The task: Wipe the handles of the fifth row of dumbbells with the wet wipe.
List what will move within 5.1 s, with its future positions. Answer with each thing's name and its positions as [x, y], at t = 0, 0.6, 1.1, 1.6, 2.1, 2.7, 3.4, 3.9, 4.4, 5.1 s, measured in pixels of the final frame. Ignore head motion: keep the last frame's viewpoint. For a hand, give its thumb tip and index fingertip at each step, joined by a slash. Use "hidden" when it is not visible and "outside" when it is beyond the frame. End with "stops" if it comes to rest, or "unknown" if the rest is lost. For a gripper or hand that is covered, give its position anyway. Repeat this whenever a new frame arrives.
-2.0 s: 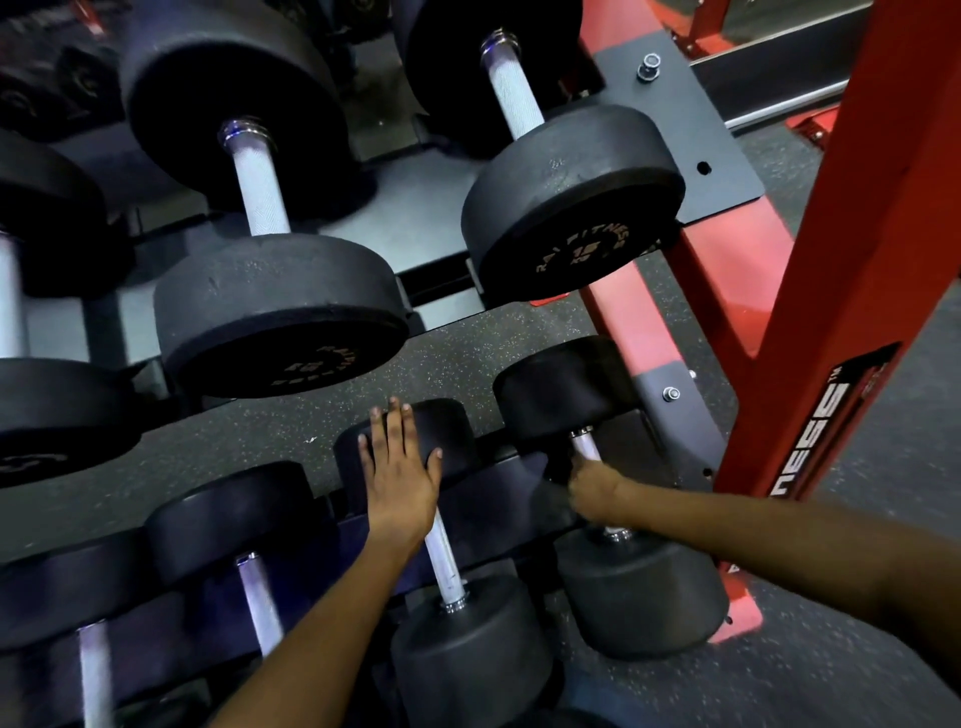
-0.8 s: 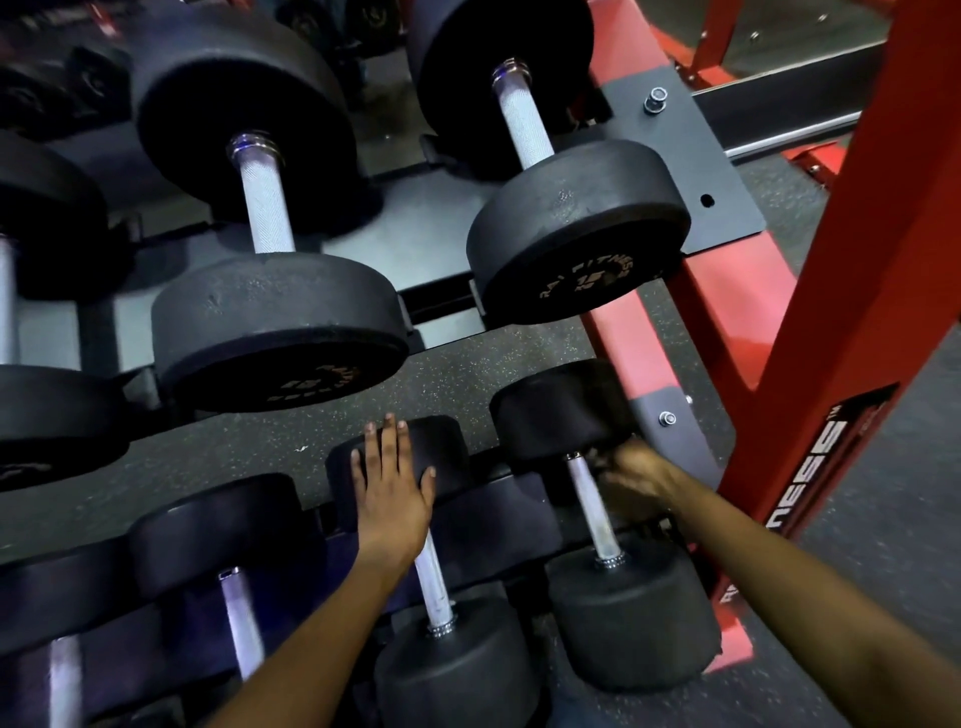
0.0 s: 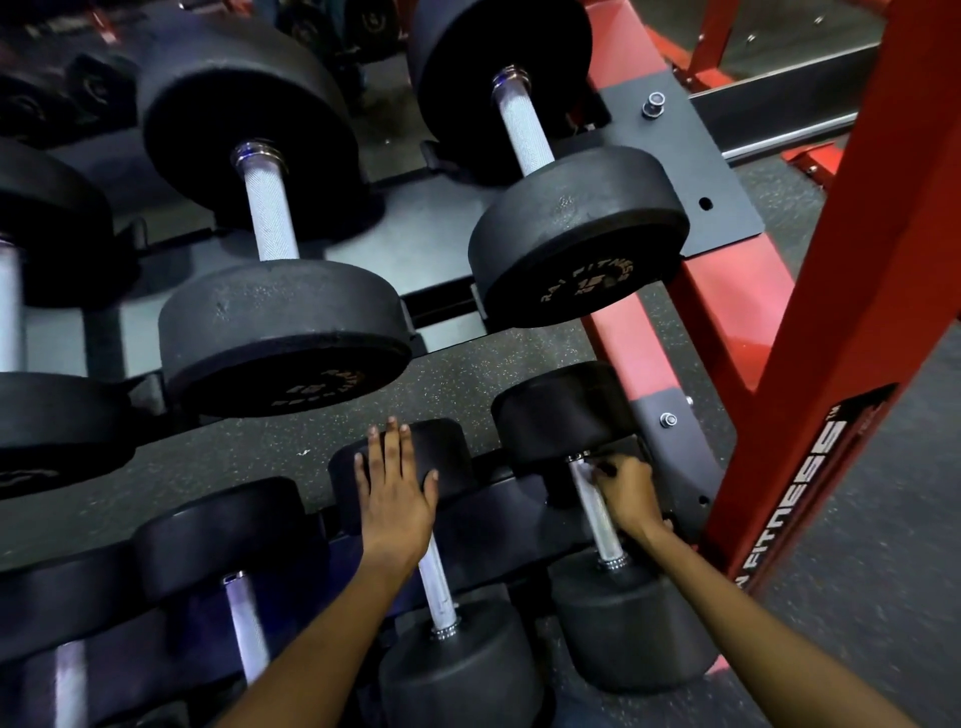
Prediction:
crumpled white wet wipe: [599, 471] hidden hidden [573, 466] [533, 484] [566, 468] hidden hidden hidden hidden
left hand: [428, 470]/[393, 431] [429, 472]/[396, 432] [428, 469]/[393, 429] [429, 472]/[397, 433] [429, 472]/[398, 433] [427, 473]/[397, 434] [427, 471]/[394, 433] [427, 468]/[395, 430] [433, 476]/[420, 434] [432, 487]/[441, 450]
right hand: [596, 479]/[595, 483] [546, 478]/[564, 455] [572, 465]/[564, 460] [572, 469]/[576, 456] [567, 486]/[565, 487] [596, 487]/[582, 475] [592, 461]/[584, 446] [598, 468]/[591, 459] [565, 460]/[562, 451] [577, 468]/[583, 460]

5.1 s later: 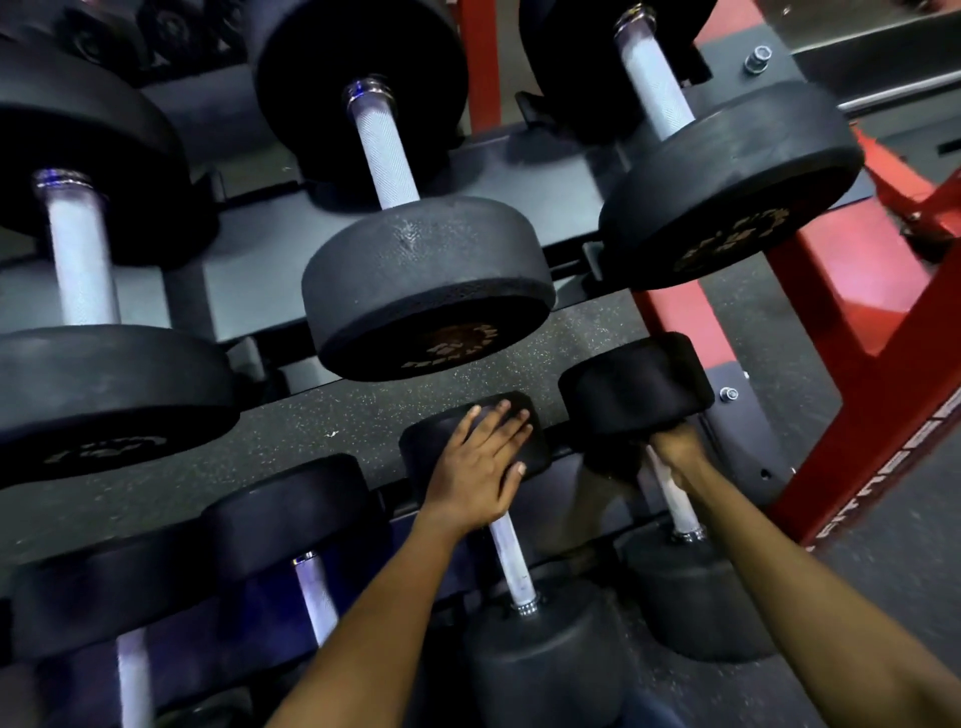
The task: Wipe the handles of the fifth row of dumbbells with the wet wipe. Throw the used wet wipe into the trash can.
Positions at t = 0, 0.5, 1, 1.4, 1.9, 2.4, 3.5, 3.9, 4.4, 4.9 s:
crumpled white wet wipe: hidden [613, 452] [698, 431] [688, 440] [674, 453] [729, 509] hidden hidden hidden hidden
left hand: [519, 459]/[522, 422] [517, 459]/[520, 423] [518, 459]/[520, 426] [518, 459]/[522, 424] [514, 457]/[519, 424] [607, 516]/[630, 507] unknown
right hand: [648, 441]/[651, 434] [625, 469]/[618, 464] [689, 438]/[672, 438] [645, 438]/[641, 428] [674, 452]/[671, 448] [734, 515]/[718, 500] unknown

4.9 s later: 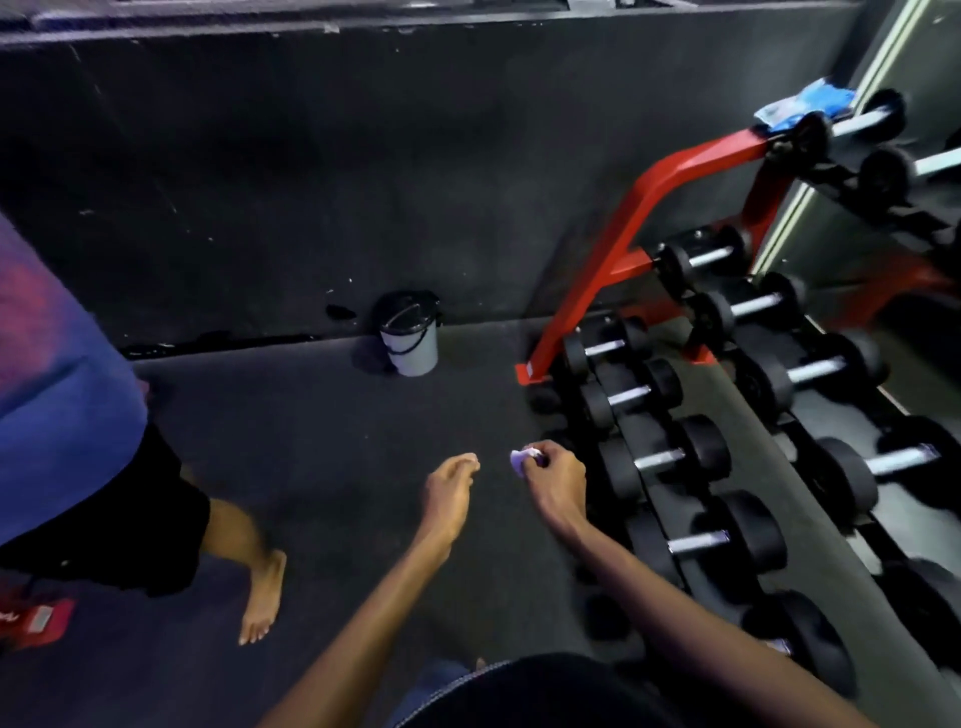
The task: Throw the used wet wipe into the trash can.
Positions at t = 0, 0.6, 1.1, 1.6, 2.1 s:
crumpled white wet wipe: [524, 459] [405, 257] [379, 206] [375, 191] [377, 217]
left hand: [472, 464]/[480, 459] [376, 267]/[383, 267] [351, 209]/[355, 205] [349, 188]/[354, 188] [347, 183]/[352, 188]
right hand: [524, 458]/[517, 457] [406, 255]/[403, 256] [378, 203]/[377, 204] [378, 191]/[376, 192] [380, 213]/[383, 219]

